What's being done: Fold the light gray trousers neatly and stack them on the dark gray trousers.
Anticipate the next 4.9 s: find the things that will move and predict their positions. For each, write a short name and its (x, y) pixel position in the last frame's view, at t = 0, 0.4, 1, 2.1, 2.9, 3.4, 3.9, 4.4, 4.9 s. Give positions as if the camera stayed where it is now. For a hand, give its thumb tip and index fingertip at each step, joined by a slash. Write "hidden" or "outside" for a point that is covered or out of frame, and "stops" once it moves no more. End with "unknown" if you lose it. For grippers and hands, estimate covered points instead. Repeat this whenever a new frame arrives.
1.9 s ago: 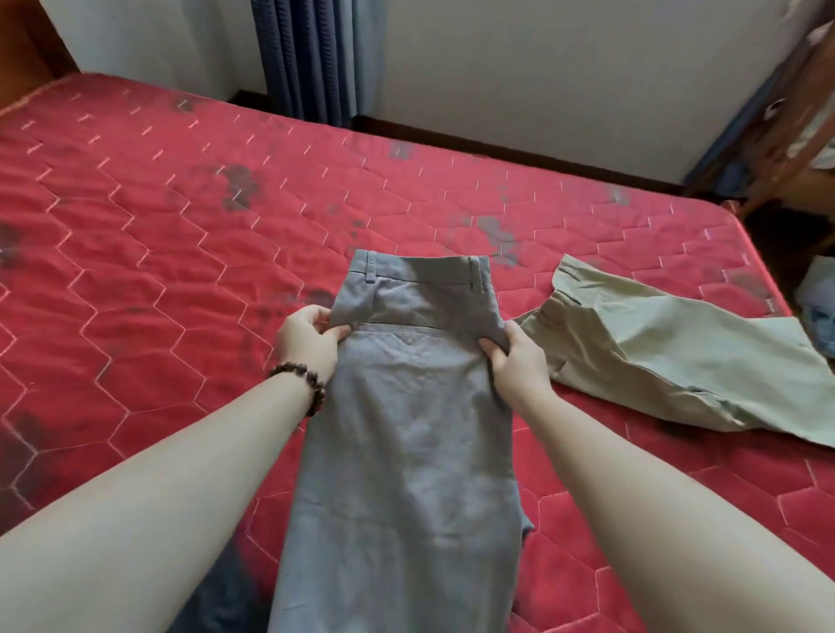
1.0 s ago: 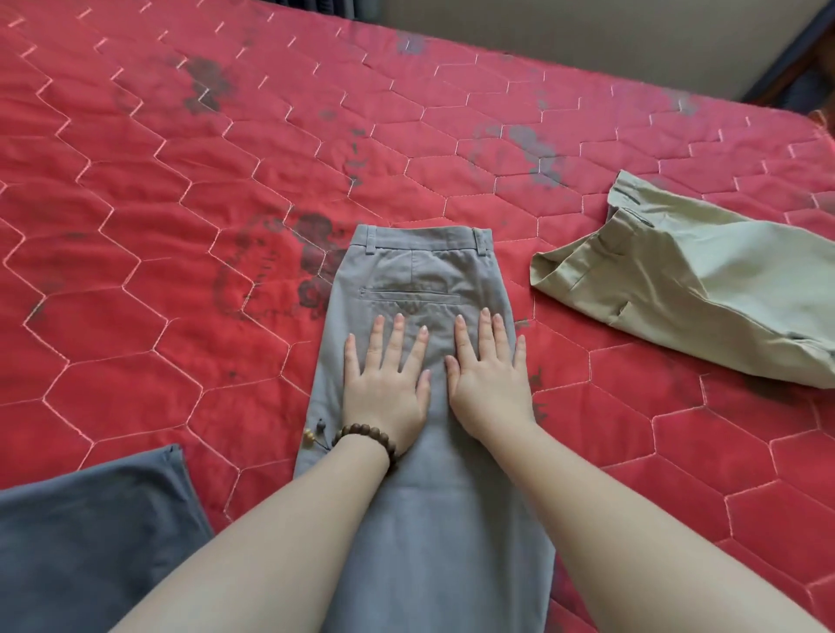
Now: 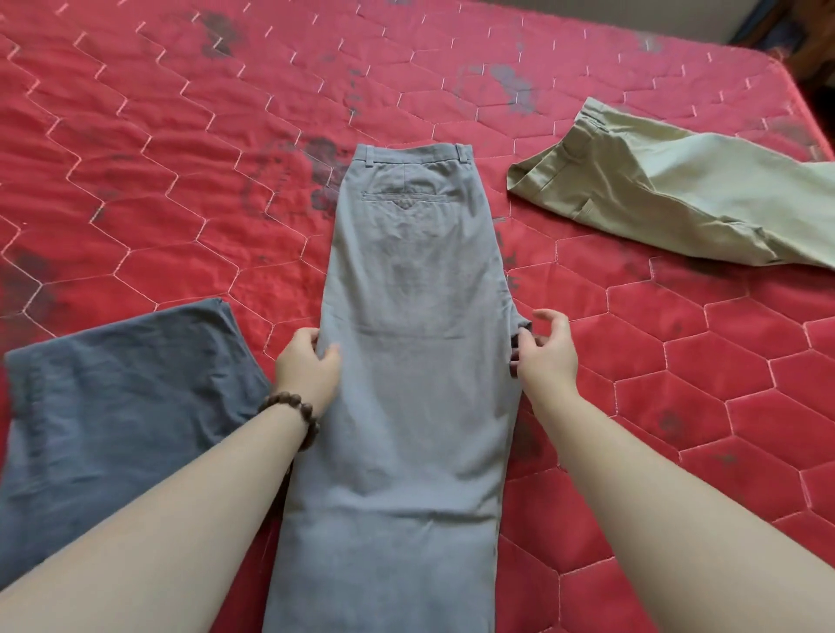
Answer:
light gray trousers: (407, 411) (414, 400) (421, 412) (416, 468) (402, 478) (401, 526) (397, 534) (414, 416) (418, 381)
left hand: (333, 344)/(327, 333) (343, 336)/(337, 355) (359, 393)/(354, 395) outside outside outside outside (258, 585)/(262, 606) (324, 349)/(344, 363)
right hand: (520, 331)/(527, 311) (540, 322)/(532, 316) (497, 375)/(526, 383) outside outside outside outside outside/(520, 612) (470, 360)/(468, 374)

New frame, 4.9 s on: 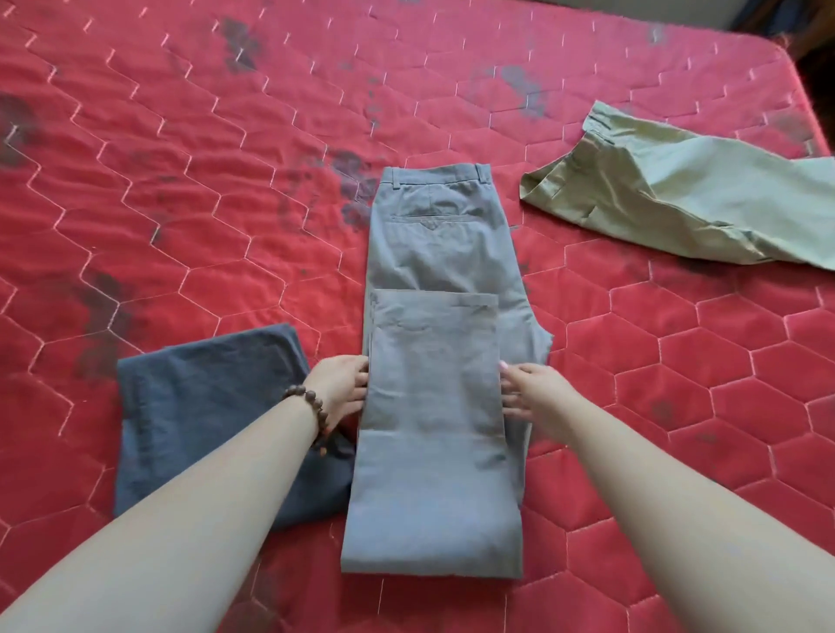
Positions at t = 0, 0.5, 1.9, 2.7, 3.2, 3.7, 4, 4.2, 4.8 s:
light gray trousers: (441, 372) (446, 347) (443, 322) (452, 407) (455, 401) (449, 393) stops
left hand: (371, 357)/(388, 368) (387, 276)/(386, 263) (377, 414)/(393, 421) (376, 364)/(386, 372) (395, 301)/(391, 284) (370, 288)/(358, 266) (432, 324)/(425, 286) (432, 304)/(418, 265) (438, 384)/(430, 345)
right hand: (493, 362)/(492, 374) (506, 282)/(505, 270) (499, 446)/(513, 459) (496, 373)/(503, 375) (490, 287)/(490, 268) (481, 285)/(486, 277) (435, 313)/(432, 280) (434, 294)/(440, 259) (444, 385)/(443, 347)

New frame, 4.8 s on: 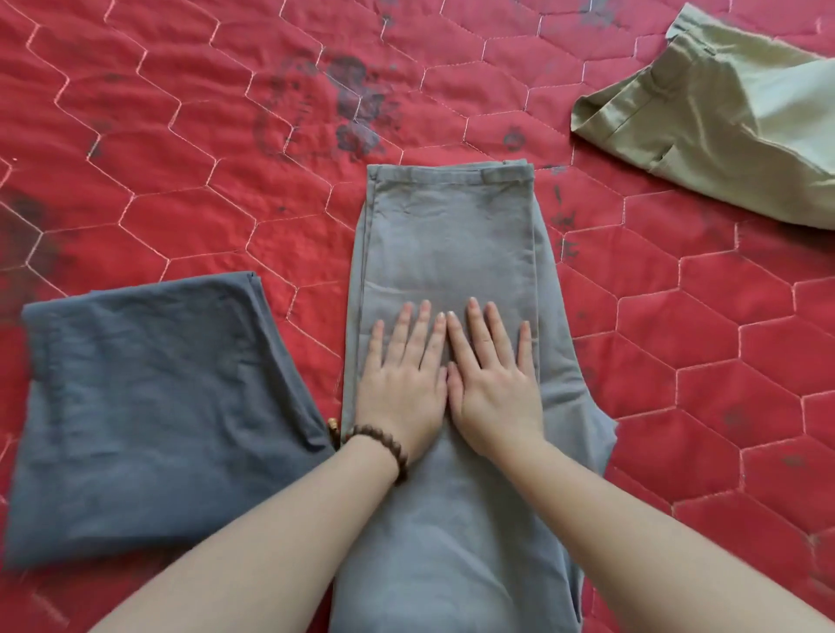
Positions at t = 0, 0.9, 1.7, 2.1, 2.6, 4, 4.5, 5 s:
light gray trousers: (459, 392) (459, 392) (474, 358) (470, 358) (475, 347) (468, 348) stops
dark gray trousers: (157, 418) (157, 418) (157, 418) (157, 418) (157, 418) (157, 418) (188, 405) (223, 369)
left hand: (443, 364)/(436, 313) (315, 545)/(359, 502) (370, 375)/(384, 376) (375, 352)/(378, 331) (381, 285)/(383, 258) (357, 341)/(370, 297) (125, 442)/(76, 383) (127, 368)/(110, 297)
right hand: (452, 366)/(454, 317) (618, 541)/(579, 477) (572, 412)/(560, 409) (558, 378)/(557, 369) (563, 335)/(562, 307) (490, 356)/(509, 315) (227, 406)/(246, 330) (278, 360)/(261, 301)

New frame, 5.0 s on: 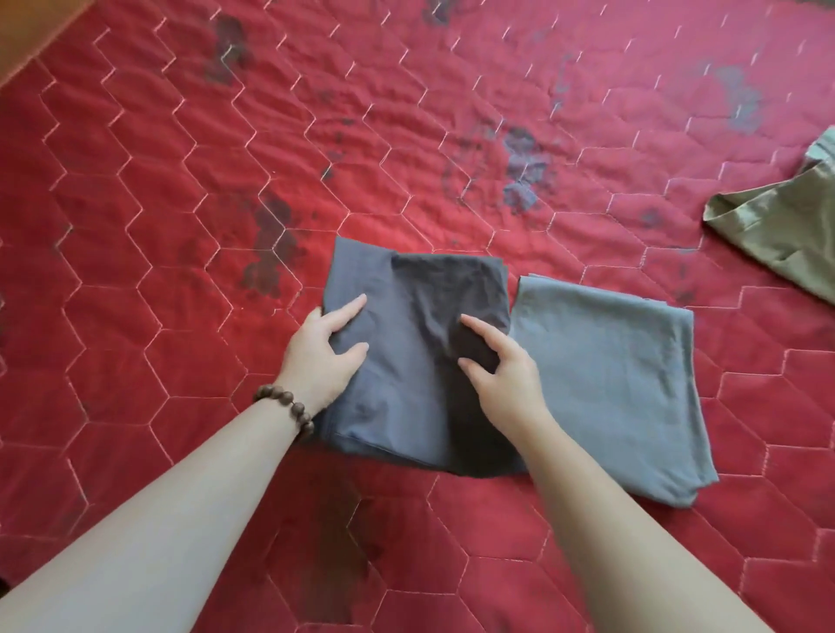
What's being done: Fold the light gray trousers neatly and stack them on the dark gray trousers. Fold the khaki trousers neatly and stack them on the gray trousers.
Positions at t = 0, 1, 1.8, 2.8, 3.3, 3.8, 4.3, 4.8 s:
light gray trousers: (611, 385) (596, 491) hidden (292, 337) stops
dark gray trousers: (415, 359) (592, 382) (349, 383) (363, 388) stops
left hand: (363, 344)/(364, 294) (554, 374)/(543, 305) (299, 393)/(276, 341) (338, 355)/(321, 312) (337, 415)/(324, 364) (389, 440)/(365, 359) unknown
right hand: (462, 362)/(460, 317) (643, 392)/(684, 349) (394, 354)/(425, 328) (382, 341)/(385, 303) (368, 405)/(381, 357) (448, 448)/(464, 384) unknown

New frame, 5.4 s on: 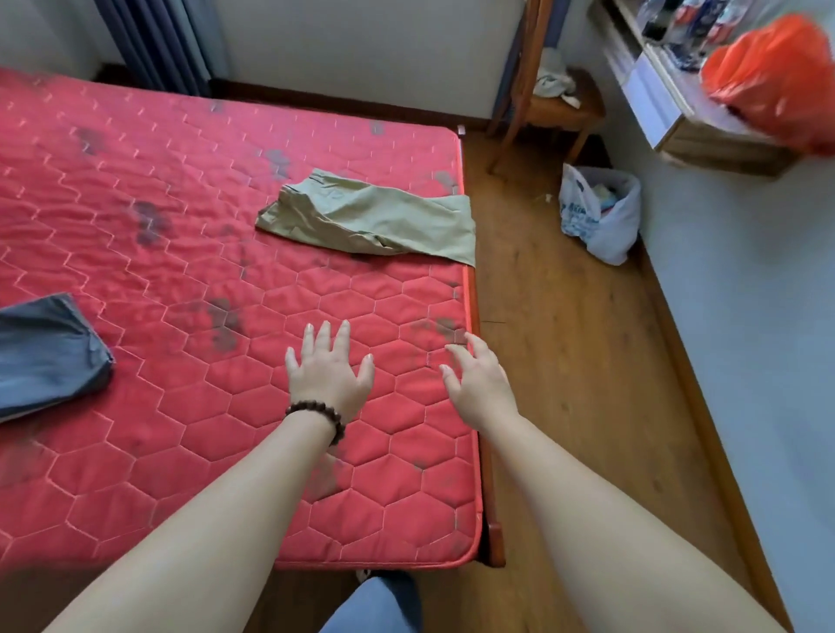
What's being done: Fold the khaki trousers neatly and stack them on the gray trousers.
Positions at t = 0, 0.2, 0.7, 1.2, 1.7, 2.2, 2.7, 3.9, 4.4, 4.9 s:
khaki trousers: (372, 219) (372, 219) (372, 219) (372, 219) (372, 219) (372, 219) (360, 222) outside outside outside
left hand: (367, 352)/(342, 317) (401, 314)/(375, 283) (470, 267)/(436, 249) (498, 222)/(464, 212) (407, 185)/(376, 186) (333, 188)/(304, 199) (315, 209)/(319, 211) outside outside outside
right hand: (444, 362)/(448, 344) (478, 319)/(479, 303) (524, 257)/(513, 246) (537, 209)/(524, 202) (446, 161)/(436, 157) (353, 168)/(342, 156) (338, 188)/(336, 174) outside outside outside

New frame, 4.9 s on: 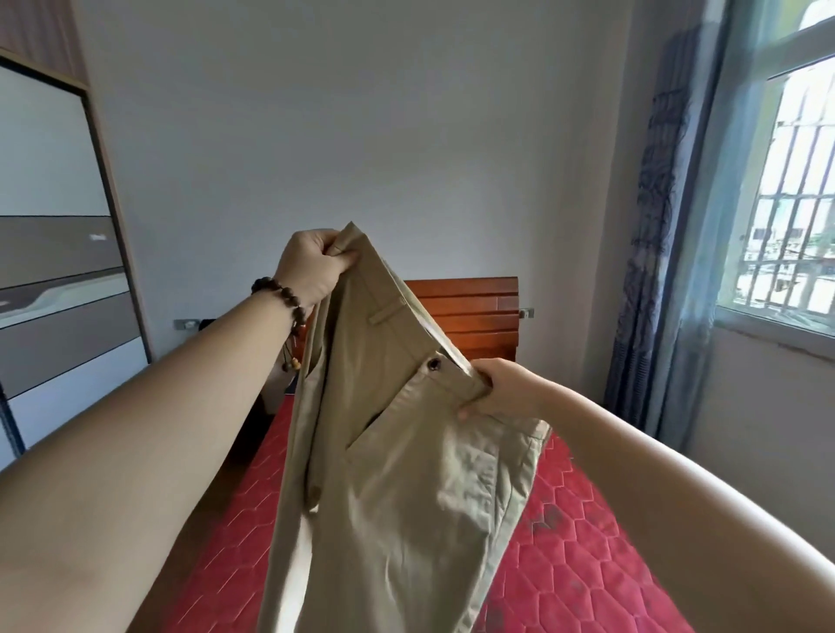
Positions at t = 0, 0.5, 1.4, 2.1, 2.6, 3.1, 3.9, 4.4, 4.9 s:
khaki trousers: (398, 470) (431, 420) (518, 400) (488, 367) (455, 352) (425, 338) hidden (533, 566) (462, 514)
left hand: (359, 252)/(363, 246) (338, 264)/(333, 251) (454, 271)/(457, 285) (447, 233)/(463, 231) (427, 284)/(418, 277) (385, 297)/(387, 295) (405, 309)/(388, 371) (432, 439)/(418, 448) (418, 475)/(407, 486)
right hand: (458, 416)/(466, 391) (570, 330)/(576, 324) (578, 273)/(582, 295) (553, 253)/(571, 228) (507, 234)/(514, 234) (499, 282)/(503, 277) (742, 246)/(756, 302) (575, 407)/(602, 434) (496, 454)/(506, 463)

